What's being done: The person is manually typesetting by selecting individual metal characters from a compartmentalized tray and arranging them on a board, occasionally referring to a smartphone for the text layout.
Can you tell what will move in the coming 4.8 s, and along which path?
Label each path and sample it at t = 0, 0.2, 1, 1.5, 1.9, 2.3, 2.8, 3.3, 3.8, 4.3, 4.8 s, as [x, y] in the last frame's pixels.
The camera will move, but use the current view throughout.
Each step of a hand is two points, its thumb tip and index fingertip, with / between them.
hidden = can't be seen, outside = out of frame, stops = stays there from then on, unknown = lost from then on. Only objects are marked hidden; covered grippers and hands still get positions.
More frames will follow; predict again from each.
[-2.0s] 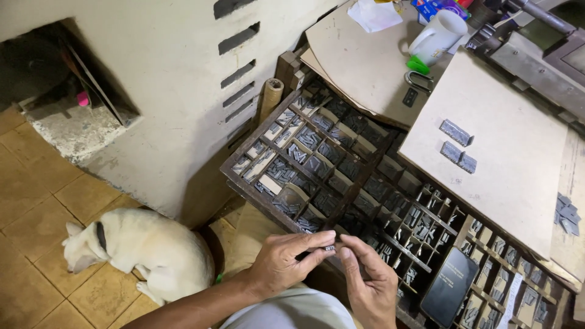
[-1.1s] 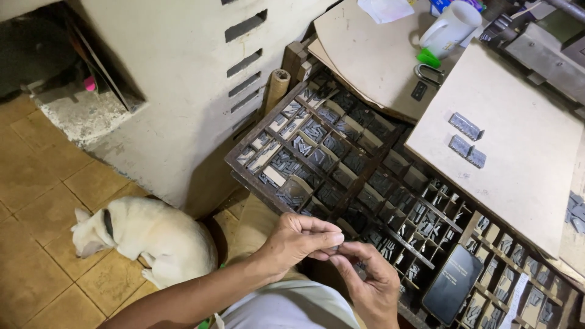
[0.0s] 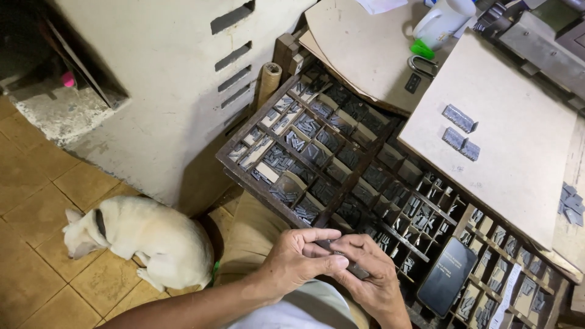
small bunch of metal type: [326, 245] [326, 245] [328, 244] [329, 245] [329, 244] [330, 245] [335, 250] [305, 231] [301, 224] [297, 217] [294, 211]
left hand: [344, 264]/[344, 233] [344, 263]/[343, 233] [342, 266]/[343, 234] [342, 263]/[342, 236] [341, 258]/[342, 235] [342, 263]/[343, 236] [342, 264]/[344, 235] [299, 240]/[303, 222] [284, 240]/[287, 233] [271, 226]/[274, 219] [284, 231]/[303, 214]
right hand: [328, 268]/[330, 244] [329, 267]/[332, 243] [327, 274]/[337, 240] [329, 274]/[341, 239] [331, 272]/[341, 241] [334, 271]/[343, 242] [338, 275]/[344, 249] [312, 247]/[312, 236] [288, 194]/[288, 191] [297, 202]/[289, 196] [301, 223]/[297, 208]

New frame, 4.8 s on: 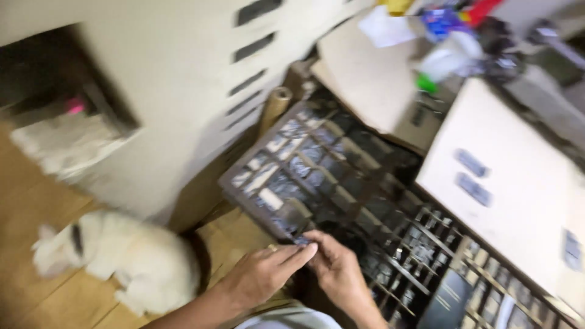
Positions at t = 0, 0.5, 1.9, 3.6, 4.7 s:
small bunch of metal type: [301, 241] [344, 283] [352, 277] hidden [486, 168]
left hand: [291, 264]/[312, 247] [345, 287]/[357, 273] [356, 282]/[356, 266] unknown
right hand: [307, 253]/[303, 237] [353, 286]/[353, 267] [346, 293]/[364, 275] unknown

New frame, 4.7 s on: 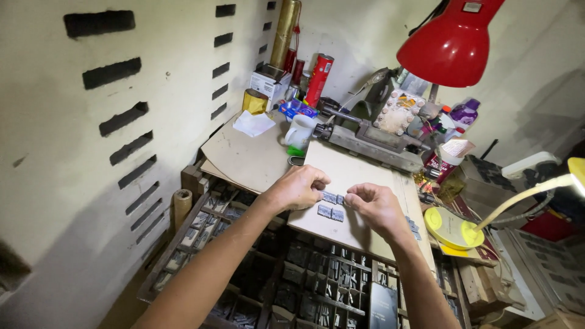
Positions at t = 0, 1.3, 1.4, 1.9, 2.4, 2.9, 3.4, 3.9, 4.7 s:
left hand: [320, 196]/[326, 190] [301, 190]/[310, 171] [261, 199]/[260, 181] [209, 276]/[212, 263] stops
right hand: [346, 200]/[343, 195] [384, 213]/[378, 197] [426, 255]/[422, 246] outside outside/[397, 328] outside outside outside outside

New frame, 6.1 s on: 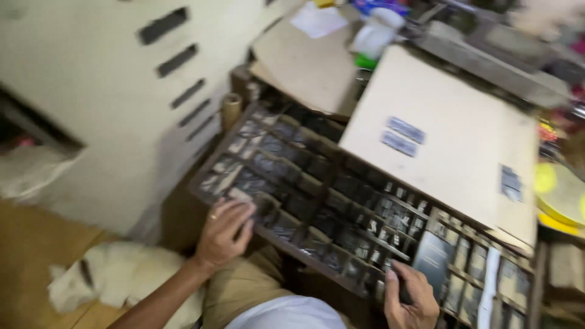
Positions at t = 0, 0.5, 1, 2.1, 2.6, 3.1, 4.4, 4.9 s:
left hand: [248, 219]/[254, 208] [231, 256]/[244, 240] [243, 279]/[269, 265] [245, 281]/[269, 259] unknown
right hand: [392, 271]/[393, 263] [343, 246]/[343, 235] [349, 263]/[345, 260] [345, 257]/[341, 252] [303, 151]/[305, 149] [290, 137]/[292, 134] [329, 213]/[328, 207] [337, 218]/[335, 215]

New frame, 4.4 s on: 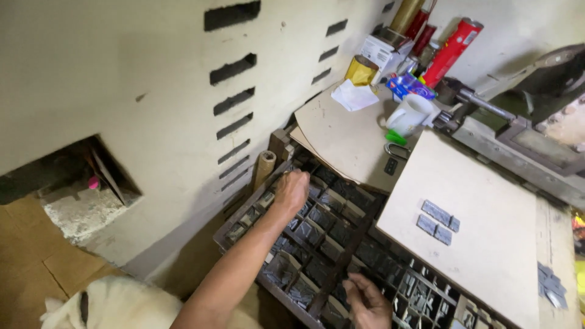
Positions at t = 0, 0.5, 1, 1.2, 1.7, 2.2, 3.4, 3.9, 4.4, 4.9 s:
small bunch of metal type: hidden hidden [288, 306] [291, 310] hidden hidden hidden hidden [294, 319] outside
left hand: [298, 181]/[301, 192] [320, 205]/[326, 196] [320, 311]/[324, 291] [321, 314]/[324, 296] [315, 316]/[317, 303] outside/[259, 311] [242, 306]/[257, 298] [264, 321]/[272, 303] [296, 326]/[295, 305] [294, 327]/[296, 314]
right hand: [348, 282]/[348, 276] [360, 292]/[357, 288] [353, 307]/[348, 299] [330, 306]/[322, 302] [323, 310]/[320, 300] [248, 250]/[248, 244] [313, 299]/[309, 296] [381, 293]/[382, 289] [379, 290]/[371, 294] [375, 295]/[373, 295]

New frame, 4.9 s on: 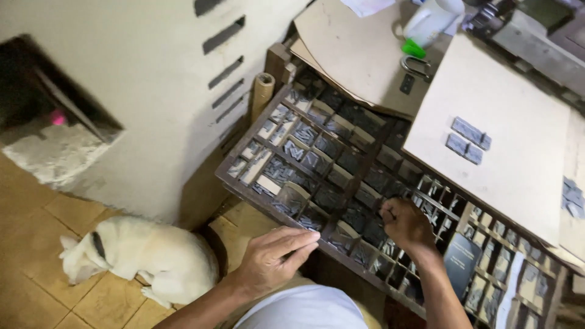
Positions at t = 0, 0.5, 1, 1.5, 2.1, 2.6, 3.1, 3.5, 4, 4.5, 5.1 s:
small bunch of metal type: [332, 248] [346, 255] [358, 262] [305, 285] [347, 253] [374, 255] [388, 266] [380, 277] [390, 276] [400, 275] hidden
left hand: [317, 247]/[319, 235] [333, 253]/[342, 247] [354, 270]/[362, 251] [326, 276]/[341, 270] [347, 258]/[351, 237] [372, 261]/[379, 245] [393, 275]/[398, 251] [376, 280]/[389, 266] [380, 278]/[386, 271] [401, 281]/[409, 265] [416, 316]/[413, 276]
right hand: [386, 213]/[383, 213] [378, 261]/[374, 251] [373, 269]/[367, 263] [349, 244]/[349, 240] [356, 252]/[355, 246] [378, 266]/[371, 255] [395, 277]/[390, 267] [384, 279]/[385, 275] [462, 293]/[459, 286] [456, 289]/[455, 276] [398, 290]/[401, 294]

